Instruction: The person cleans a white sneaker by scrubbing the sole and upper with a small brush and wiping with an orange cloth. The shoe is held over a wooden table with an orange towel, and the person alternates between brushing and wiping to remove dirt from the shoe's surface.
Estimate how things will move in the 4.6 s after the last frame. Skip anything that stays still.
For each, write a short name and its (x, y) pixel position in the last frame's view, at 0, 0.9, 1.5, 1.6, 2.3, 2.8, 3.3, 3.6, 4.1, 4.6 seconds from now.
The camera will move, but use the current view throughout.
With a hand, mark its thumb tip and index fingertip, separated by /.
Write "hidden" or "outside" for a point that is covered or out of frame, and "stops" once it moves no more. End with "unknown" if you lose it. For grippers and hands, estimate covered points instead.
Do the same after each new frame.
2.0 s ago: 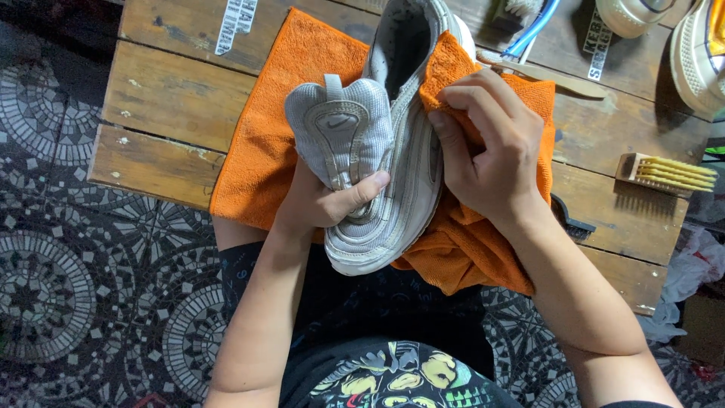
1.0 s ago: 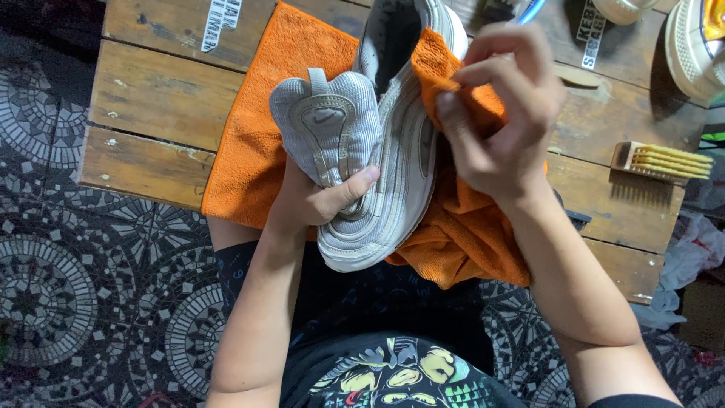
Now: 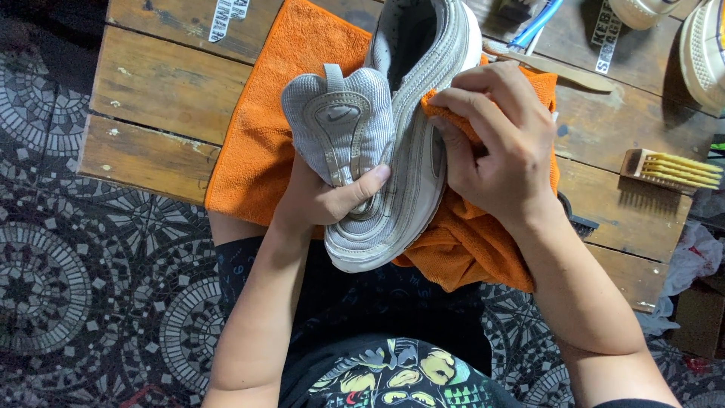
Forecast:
white sneaker: (393, 134) (403, 131) (408, 137) (410, 136) (407, 137) (407, 137) (404, 137) (408, 137) (405, 134) (401, 134)
orange cloth: (476, 221) (503, 130) (506, 143) (507, 143) (502, 151) (502, 147) (504, 134) (505, 141) (480, 231) (481, 211)
left hand: (383, 168)/(361, 107) (393, 170)/(367, 96) (401, 171)/(387, 141) (402, 171)/(389, 139) (397, 173)/(372, 100) (401, 172)/(386, 123) (396, 170)/(374, 110) (400, 172)/(377, 103) (399, 170)/(378, 110) (392, 173)/(368, 103)
right hand: (440, 106)/(434, 100) (422, 184)/(427, 204) (427, 199)/(435, 212) (427, 211)/(428, 219) (404, 234)/(432, 241) (413, 221)/(451, 230) (418, 204)/(452, 220) (415, 211)/(447, 223) (440, 155)/(449, 169) (452, 95)/(456, 95)

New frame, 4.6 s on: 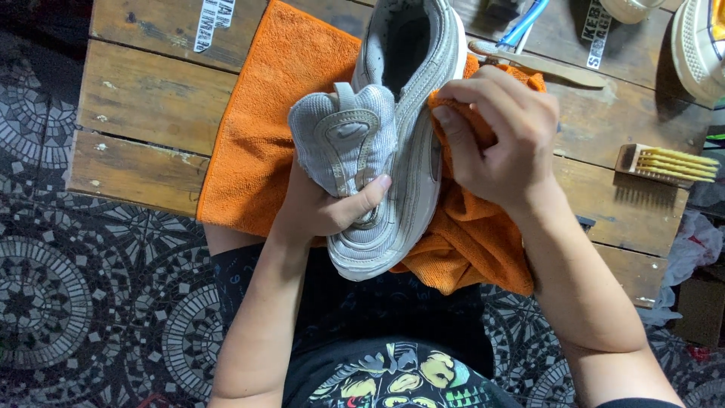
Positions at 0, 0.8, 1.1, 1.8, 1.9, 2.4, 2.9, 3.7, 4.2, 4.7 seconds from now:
white sneaker: (391, 139) (396, 137) (394, 136) (394, 139) (397, 133) (394, 134) (387, 134) (385, 135) (388, 134) (424, 154)
orange cloth: (473, 218) (478, 225) (478, 224) (481, 220) (485, 215) (484, 212) (489, 188) (502, 174) (499, 187) (499, 187)
wooden toothbrush: (542, 66) (542, 66) (542, 66) (542, 66) (542, 66) (542, 66) (542, 66) (542, 66) (544, 60) (538, 46)
left hand: (384, 179)/(356, 110) (386, 177)/(374, 154) (382, 179)/(364, 148) (386, 178)/(366, 110) (387, 175)/(365, 111) (380, 177)/(351, 109) (375, 176)/(350, 118) (371, 176)/(342, 111) (367, 174)/(331, 110) (428, 198)/(438, 96)
right hand: (439, 101)/(443, 100) (429, 120)/(432, 122) (429, 115)/(432, 120) (442, 103)/(442, 109) (454, 95)/(450, 111) (468, 100)/(466, 107) (486, 53)/(487, 56) (499, 92)/(497, 103) (538, 46)/(533, 46) (549, 51)/(544, 41)

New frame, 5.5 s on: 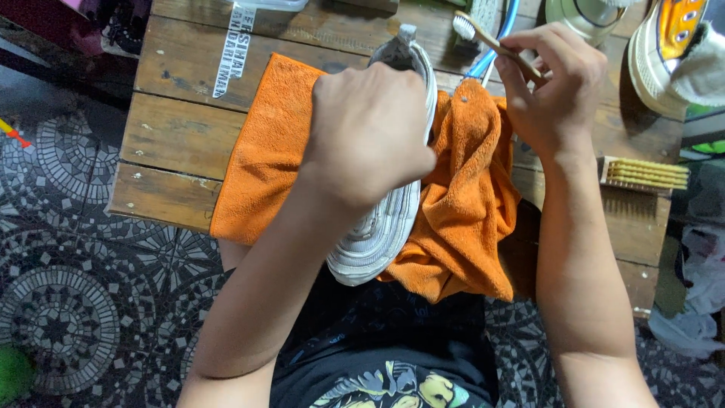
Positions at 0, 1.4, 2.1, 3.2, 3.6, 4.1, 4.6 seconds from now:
white sneaker: (385, 210) (377, 193) (375, 192) (377, 194) (376, 192) (382, 194) (382, 194)
wooden toothbrush: (502, 50) (329, 3) outside outside outside (518, 53) (527, 79)
left hand: (402, 146)/(396, 143) (353, 155)/(349, 162) (359, 161)/(348, 166) (352, 169)/(354, 154) (350, 173)/(357, 150) (356, 161)/(358, 150) (348, 156)/(349, 155)
right hand: (502, 53)/(502, 48) (369, 14)/(350, 6) (342, 8)/outside (350, 14)/(340, 8) (346, 16)/(338, 7) (512, 79)/(521, 63) (529, 96)/(534, 83)

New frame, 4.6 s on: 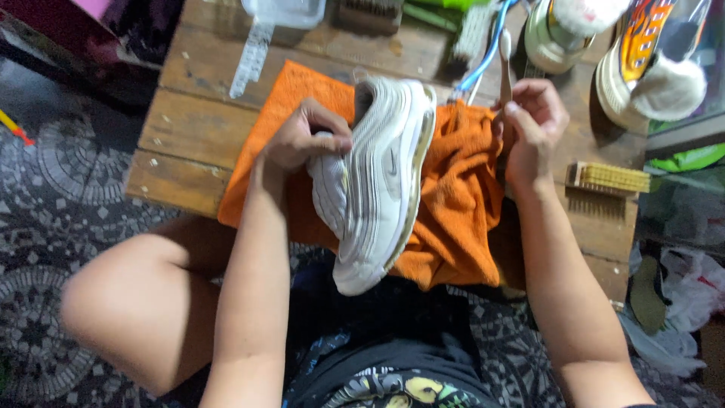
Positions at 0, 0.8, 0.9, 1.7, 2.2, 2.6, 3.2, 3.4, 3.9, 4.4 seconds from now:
white sneaker: (377, 184) (385, 181) (384, 184) (389, 179) (378, 176) (383, 174) (378, 172) (376, 170) stops
wooden toothbrush: (506, 88) (515, 108) (519, 119) (506, 150) (506, 113) (484, 100) (472, 100) (472, 99) (439, 130) (414, 148)
left hand: (348, 147)/(349, 147) (362, 149)/(360, 155) (364, 152)/(362, 158) (374, 160)/(386, 120) (393, 128)/(344, 118) (394, 122)/(351, 123) (385, 119)/(350, 124) (382, 118)/(347, 121) (388, 115)/(355, 122) (388, 113)/(356, 126)
right hand: (508, 104)/(513, 93) (526, 96)/(525, 114) (528, 102)/(528, 119) (501, 118)/(489, 91) (514, 98)/(507, 106) (485, 96)/(494, 98) (472, 101)/(483, 106) (475, 98)/(481, 104) (441, 127)/(451, 129) (418, 143)/(423, 147)

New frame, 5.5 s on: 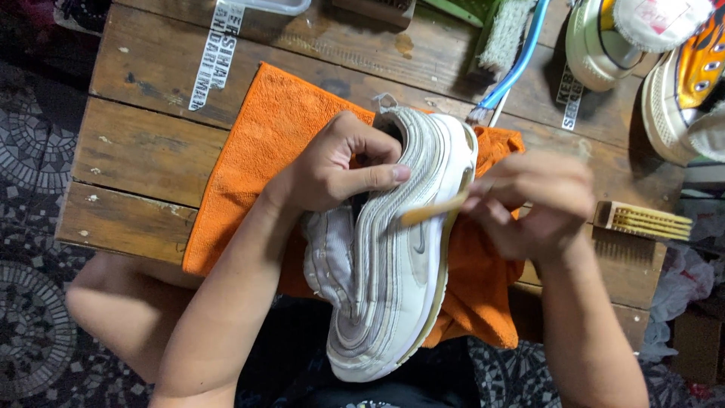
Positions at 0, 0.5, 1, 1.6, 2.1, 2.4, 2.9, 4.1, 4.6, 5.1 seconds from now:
wooden toothbrush: (455, 204) (482, 170) (459, 194) (438, 217) (460, 189) (457, 197) (440, 235) (493, 161) (487, 154) (474, 184)
right hand: (472, 192)/(479, 199) (487, 171)/(496, 181) (475, 178)/(483, 191) (459, 208)/(456, 212) (471, 203)/(466, 205) (472, 212)/(466, 213) (465, 234)/(454, 222) (487, 163)/(506, 181) (483, 155)/(501, 168) (480, 172)/(498, 191)

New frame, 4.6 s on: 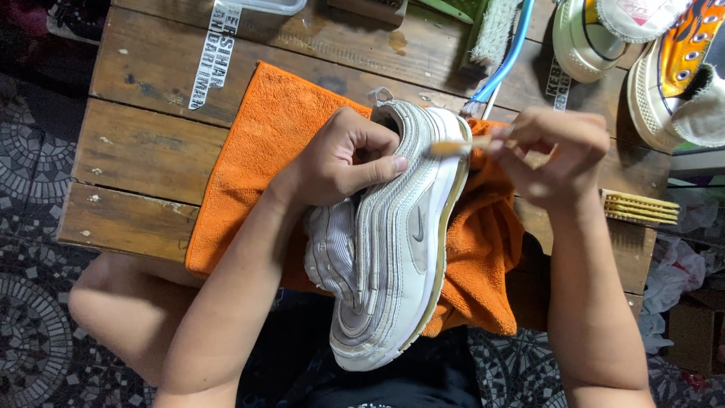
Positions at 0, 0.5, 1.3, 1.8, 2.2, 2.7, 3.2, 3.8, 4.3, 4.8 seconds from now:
wooden toothbrush: (481, 143) (470, 172) (460, 182) (472, 166) (475, 170) (439, 211) (477, 169) (473, 168) (443, 198) (488, 150)
right hand: (478, 143)/(495, 156) (476, 161)/(493, 178) (464, 176)/(477, 189) (476, 170)/(485, 182) (478, 170)/(481, 177) (468, 201)/(458, 208) (485, 166)/(486, 185) (472, 175)/(485, 183) (457, 190)/(460, 196) (484, 156)/(494, 167)

